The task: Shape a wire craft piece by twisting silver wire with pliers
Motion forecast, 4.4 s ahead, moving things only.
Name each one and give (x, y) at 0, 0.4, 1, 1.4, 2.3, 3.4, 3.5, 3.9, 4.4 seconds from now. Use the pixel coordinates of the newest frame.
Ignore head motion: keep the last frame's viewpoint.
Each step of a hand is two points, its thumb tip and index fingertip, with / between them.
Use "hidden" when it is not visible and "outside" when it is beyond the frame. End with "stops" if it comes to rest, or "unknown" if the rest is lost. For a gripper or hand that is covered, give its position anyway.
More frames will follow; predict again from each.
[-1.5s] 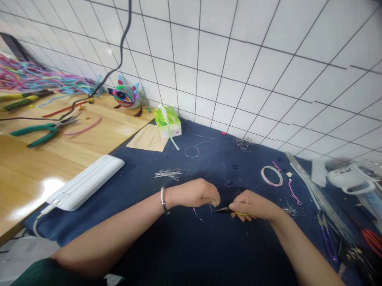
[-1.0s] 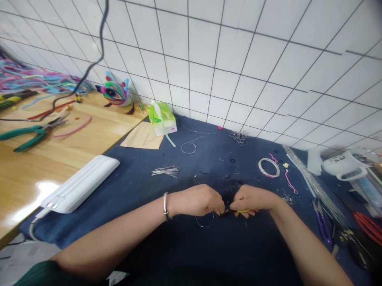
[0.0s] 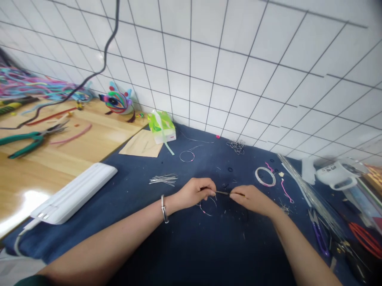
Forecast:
yellow-handled needle-nose pliers: (231, 195) (227, 198) (224, 196) (225, 195) (228, 190) (224, 193) (224, 194) stops
silver wire hoop with pink beads: (208, 205) (208, 199) (207, 200) (207, 196) (200, 181) (202, 191) (202, 191) (201, 194) (204, 192)
left hand: (214, 192)/(214, 195) (212, 187)/(213, 189) (208, 190)/(212, 194) (212, 186)/(212, 188) (203, 168)/(203, 171) (209, 180)/(209, 181) (209, 181)/(209, 183) (209, 187)/(209, 190) (210, 184)/(210, 184)
right hand: (234, 196)/(233, 200) (218, 205)/(219, 201) (217, 201)/(217, 206) (218, 201)/(217, 206) (233, 193)/(228, 184) (225, 197)/(224, 192) (225, 198)/(225, 195) (225, 200)/(229, 205) (225, 197)/(229, 206)

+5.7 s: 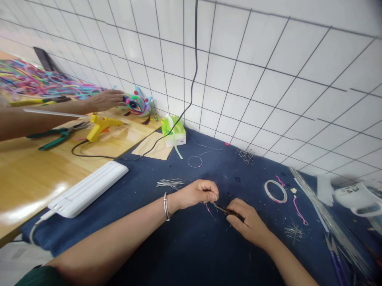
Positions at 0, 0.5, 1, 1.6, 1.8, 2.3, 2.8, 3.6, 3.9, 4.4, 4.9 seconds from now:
yellow-handled needle-nose pliers: (230, 212) (229, 211) (230, 209) (229, 212) (229, 212) (228, 215) (226, 199) (222, 195) stops
silver wire hoop with pink beads: (210, 206) (211, 204) (213, 201) (213, 202) (213, 202) (211, 208) (212, 196) (208, 191) (207, 186) stops
left hand: (218, 198)/(216, 200) (217, 197)/(216, 198) (218, 196)/(217, 196) (218, 198)/(216, 198) (219, 199)/(217, 200) (217, 202)/(215, 203) (217, 183)/(215, 186) (214, 179)/(212, 182) stops
right hand: (230, 216)/(229, 217) (229, 216)/(226, 211) (230, 215)/(228, 209) (228, 216)/(229, 218) (227, 216)/(229, 219) (227, 221)/(225, 215) (225, 204)/(223, 203) (220, 198)/(217, 199) (221, 199)/(218, 193) stops

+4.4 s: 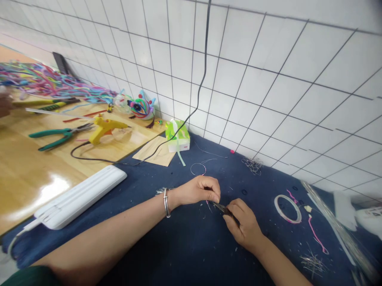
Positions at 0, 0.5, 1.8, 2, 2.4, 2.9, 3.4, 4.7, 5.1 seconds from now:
yellow-handled needle-nose pliers: (228, 212) (228, 211) (235, 204) (234, 199) (234, 202) (234, 201) (237, 205) (237, 206) (230, 208)
silver wire hoop with pink beads: (211, 203) (210, 202) (216, 193) (213, 185) (216, 193) (217, 198) (218, 201) stops
left hand: (220, 200)/(218, 201) (221, 197)/(219, 198) (220, 187)/(220, 186) (217, 180)/(216, 180) (220, 186)/(219, 188) (221, 192)/(220, 192) (223, 197)/(221, 195) (220, 192)/(220, 192) (219, 188)/(219, 191)
right hand: (228, 218)/(225, 213) (228, 217)/(225, 213) (233, 205)/(233, 211) (234, 203)/(234, 204) (233, 203)/(231, 198) (227, 190)/(222, 190) (229, 195)/(225, 194) (231, 194)/(228, 195) (233, 191)/(230, 192)

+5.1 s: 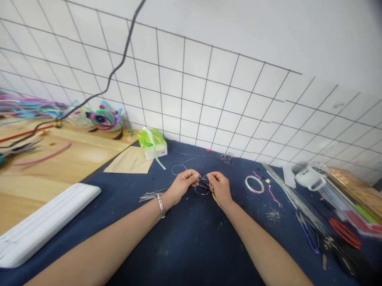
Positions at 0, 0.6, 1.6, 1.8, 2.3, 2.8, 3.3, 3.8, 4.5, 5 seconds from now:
yellow-handled needle-nose pliers: (211, 189) (210, 190) (211, 192) (210, 190) (210, 191) (216, 189) (218, 191) (215, 194) stops
silver wire hoop with pink beads: (202, 186) (200, 185) (201, 192) (200, 188) (195, 185) (195, 186) (196, 189) stops
left hand: (199, 175)/(200, 178) (199, 176)/(200, 175) (202, 183)/(202, 183) (201, 181)/(201, 180) (198, 178)/(198, 177) (197, 175)/(200, 176) (199, 177)/(200, 178) (201, 180)/(201, 181) stops
right hand: (211, 175)/(209, 177) (209, 175)/(208, 178) (207, 178)/(206, 181) (209, 175)/(205, 178) (212, 198)/(211, 187) (216, 193)/(217, 191) (217, 194)/(214, 192) (214, 197)/(211, 195) stops

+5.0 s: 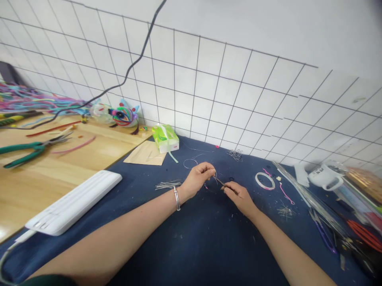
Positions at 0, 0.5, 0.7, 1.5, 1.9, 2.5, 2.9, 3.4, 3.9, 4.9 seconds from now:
right hand: (227, 190)/(222, 190) (227, 191)/(224, 186) (228, 191)/(225, 186) (231, 188)/(229, 185) (229, 188)/(225, 187) (228, 189)/(225, 187) (227, 191)/(224, 189) (228, 192)/(225, 189) stops

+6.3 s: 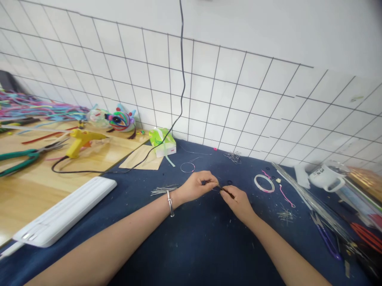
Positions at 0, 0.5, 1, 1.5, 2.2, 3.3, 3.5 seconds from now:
silver wire hoop with pink beads: (213, 188) (209, 184) (205, 193) (207, 196) (208, 185) (216, 191) (216, 191)
left hand: (215, 182)/(217, 185) (213, 180)/(213, 182) (213, 187)/(212, 190) (214, 190)/(213, 193) (213, 180)/(213, 184) (218, 184)/(219, 188) (217, 183)/(218, 187)
right hand: (225, 192)/(221, 192) (228, 192)/(225, 189) (227, 198)/(224, 193) (227, 201)/(223, 196) (229, 191)/(228, 187) (225, 195)/(218, 193) (225, 194)/(219, 194)

